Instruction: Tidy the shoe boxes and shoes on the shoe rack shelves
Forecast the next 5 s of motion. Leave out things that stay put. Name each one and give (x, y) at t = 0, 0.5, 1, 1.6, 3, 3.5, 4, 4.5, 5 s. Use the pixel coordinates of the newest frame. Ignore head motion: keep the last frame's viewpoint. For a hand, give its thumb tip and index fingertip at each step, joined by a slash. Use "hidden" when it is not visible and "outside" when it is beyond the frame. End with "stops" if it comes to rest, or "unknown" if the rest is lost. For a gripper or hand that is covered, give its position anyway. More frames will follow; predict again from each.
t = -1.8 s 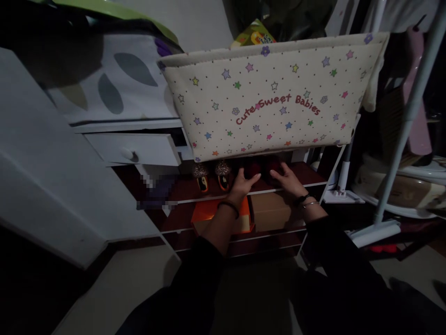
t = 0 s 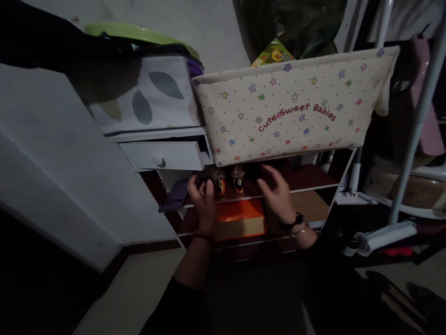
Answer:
gold glitter high heel: (238, 178) (238, 178) (238, 178) (238, 178) (238, 178) (238, 178) (238, 178) (256, 172) (252, 171)
left hand: (210, 180)/(203, 173) (258, 168)/(257, 163) (255, 178)/(255, 171) (260, 261)/(232, 200) (261, 274)/(250, 279) (233, 247)/(228, 262) (199, 238)/(199, 254) (193, 239)/(195, 255) (193, 237)/(197, 255)
right hand: (259, 179)/(262, 167) (284, 164)/(282, 160) (299, 171)/(298, 167) (294, 252)/(294, 195) (275, 245)/(283, 258) (276, 184)/(266, 171) (272, 196)/(261, 180) (258, 186)/(251, 171) (250, 187)/(241, 175)

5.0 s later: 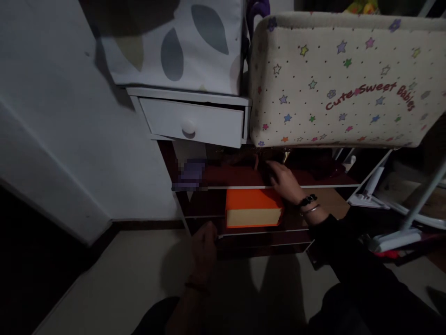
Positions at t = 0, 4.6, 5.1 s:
orange shoe box: (254, 207) (244, 266) (247, 217)
right hand: (272, 175)/(264, 161) (291, 287)/(292, 257) (261, 246)/(266, 228)

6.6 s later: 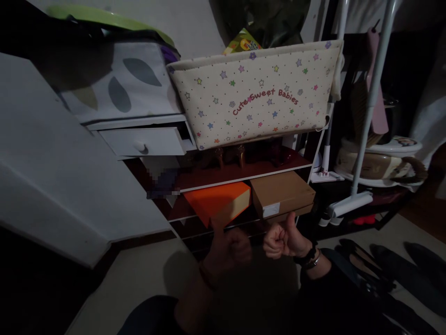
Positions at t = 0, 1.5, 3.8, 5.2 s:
brown UGG shoe box: (282, 195) (280, 192) (311, 226) (286, 200)
left hand: (216, 217)/(230, 248) (248, 215)/(260, 218) (268, 222)/(256, 206) (264, 221)/(256, 203)
right hand: (291, 210)/(284, 246) (275, 221)/(281, 203) unknown

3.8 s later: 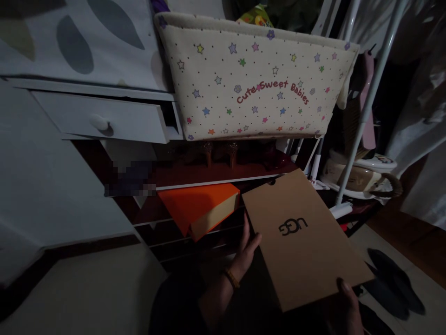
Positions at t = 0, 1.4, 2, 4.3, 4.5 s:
brown UGG shoe box: (303, 237) (278, 208) (272, 202) (269, 194) (268, 195)
left hand: (259, 232)/(245, 212) (254, 230)/(246, 209) (258, 229)/(243, 207) (244, 210)/(240, 198) (246, 211)/(241, 198)

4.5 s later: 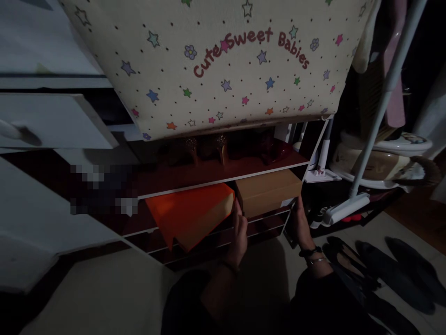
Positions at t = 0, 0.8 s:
left hand: (241, 215)/(237, 198) (217, 240)/(221, 236)
right hand: (299, 206)/(298, 194) (294, 228)/(304, 211)

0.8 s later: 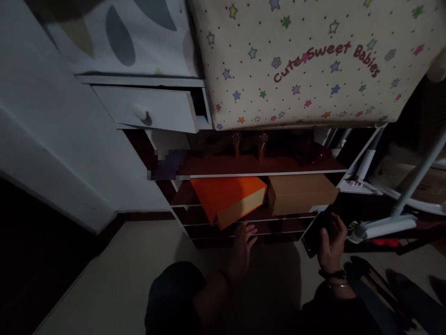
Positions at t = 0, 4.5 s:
orange shoe box: (229, 199) (231, 223)
left hand: (246, 225)/(248, 222) (194, 244)/(199, 215)
right hand: (323, 230)/(336, 216) (257, 247)/(266, 237)

